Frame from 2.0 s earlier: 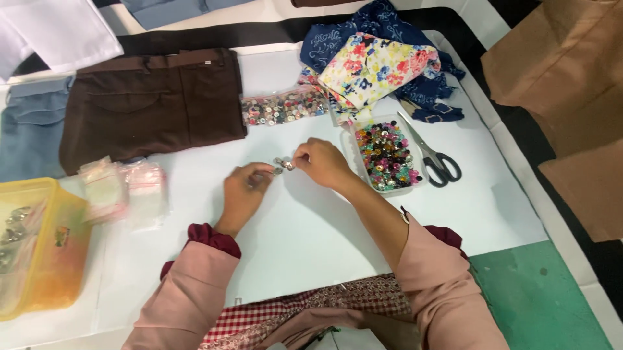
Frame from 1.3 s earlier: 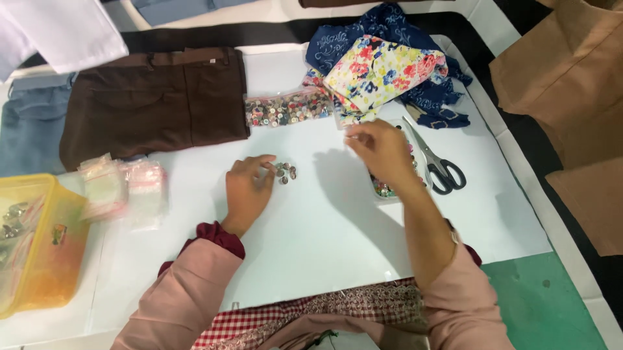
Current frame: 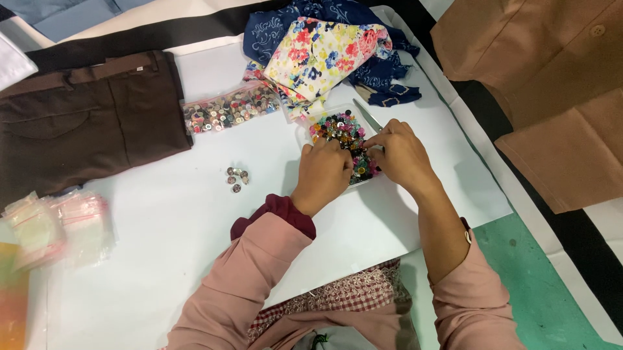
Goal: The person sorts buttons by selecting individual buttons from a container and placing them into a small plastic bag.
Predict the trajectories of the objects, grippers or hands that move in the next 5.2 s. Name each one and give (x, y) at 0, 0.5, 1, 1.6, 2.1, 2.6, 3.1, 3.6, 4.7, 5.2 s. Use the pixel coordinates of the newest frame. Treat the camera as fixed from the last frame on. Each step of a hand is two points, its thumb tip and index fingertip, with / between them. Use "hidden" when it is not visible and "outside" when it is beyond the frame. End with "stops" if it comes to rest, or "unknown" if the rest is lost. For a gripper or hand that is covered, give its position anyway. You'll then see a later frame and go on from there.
small clear zip bag: hidden hidden hidden hidden hidden hidden hidden hidden (87, 260) (154, 208)
silver button: hidden hidden (301, 159) (229, 187) (224, 186) (227, 179) stops
left hand: (349, 171)/(346, 170) (341, 158)/(342, 155) (296, 165)/(296, 151) (225, 196)/(224, 188) (228, 196)/(224, 186) (212, 197)/(221, 180) (80, 250)/(68, 230) (87, 253)/(69, 240) (89, 250)/(95, 246) (166, 207)/(147, 217)
right hand: (374, 153)/(369, 148) (365, 155)/(365, 150) (320, 160)/(321, 144) (241, 181)/(239, 178) (246, 182)/(242, 181) (259, 170)/(246, 171) (147, 228)/(131, 231) (103, 235)/(99, 233) (103, 259)/(108, 258) (161, 208)/(161, 201)

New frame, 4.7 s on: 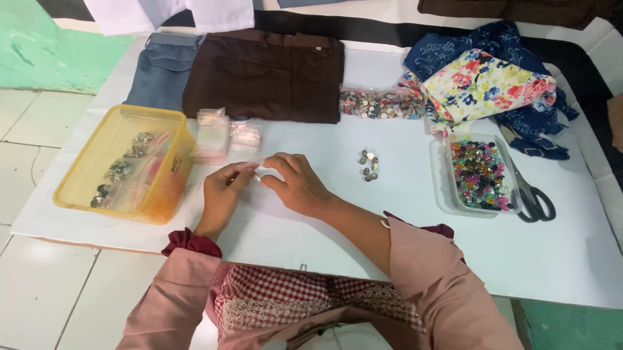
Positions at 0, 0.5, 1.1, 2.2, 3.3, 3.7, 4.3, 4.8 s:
small clear zip bag: (250, 175) (318, 156) (344, 147) (342, 142) stops
left hand: (253, 169)/(256, 167) (321, 161)/(308, 161) (321, 142)/(323, 138) (353, 148)/(350, 130) (356, 149)/(345, 112) (354, 145)/(344, 111) (353, 145)/(345, 116) (355, 148)/(347, 119)
right hand: (262, 179)/(266, 180) (327, 158)/(329, 153) (364, 139)/(356, 136) (357, 124)/(359, 127) (348, 135)/(350, 124) (371, 149)/(371, 148) (361, 161)/(356, 160) (356, 132)/(349, 127)

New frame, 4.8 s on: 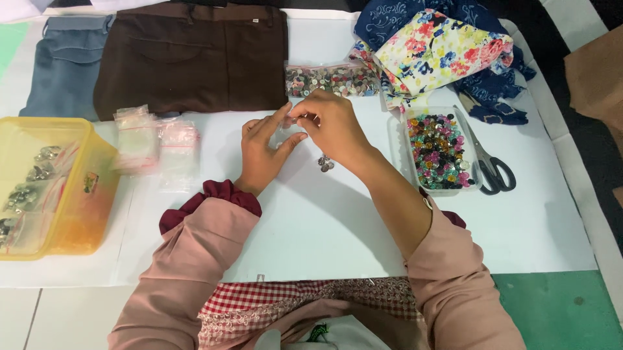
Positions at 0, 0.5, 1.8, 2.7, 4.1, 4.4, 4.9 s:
small clear zip bag: (286, 131) (285, 134) (286, 134) (286, 130) (14, 194) (29, 179) (44, 168)
left hand: (305, 137)/(290, 106) (303, 138)/(291, 107) (303, 139)/(290, 107) (292, 135)/(283, 104) (6, 183)/outside outside outside/(7, 176)
right hand: (302, 119)/(293, 116) (317, 157)/(320, 150) (328, 173)/(320, 169) (291, 132)/(294, 119) (29, 179)/(21, 172) (45, 161)/(57, 170) (82, 135)/(78, 144)

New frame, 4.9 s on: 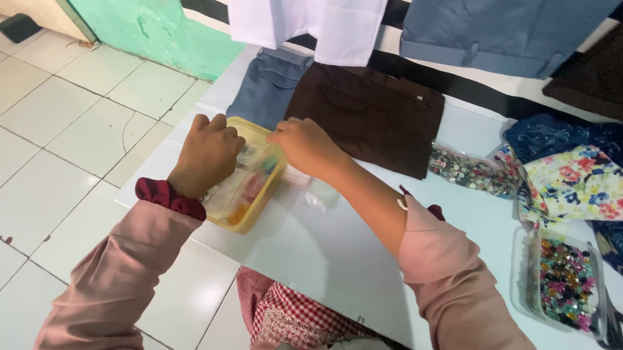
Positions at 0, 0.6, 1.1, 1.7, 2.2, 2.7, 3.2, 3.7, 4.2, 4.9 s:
amber button: hidden hidden hidden hidden hidden (551, 254) (455, 227) hidden hidden (447, 225)
left hand: (225, 150)/(228, 152) (459, 221)/(455, 226) (534, 252)/(529, 253) (549, 259)/(561, 257) (550, 275)/(556, 272) (549, 258)/(548, 256) (450, 226)/(456, 222) (455, 227)/(460, 223) (539, 242)/(543, 241) (545, 235)/(542, 237)
right hand: (285, 144)/(278, 149) (549, 246)/(544, 226) (586, 282)/(577, 264) (588, 282)/(583, 267) (571, 288)/(573, 280) (579, 280)/(588, 274) (469, 235)/(470, 234) (479, 233)/(482, 228) (556, 247)/(561, 244) (556, 250)/(559, 246)

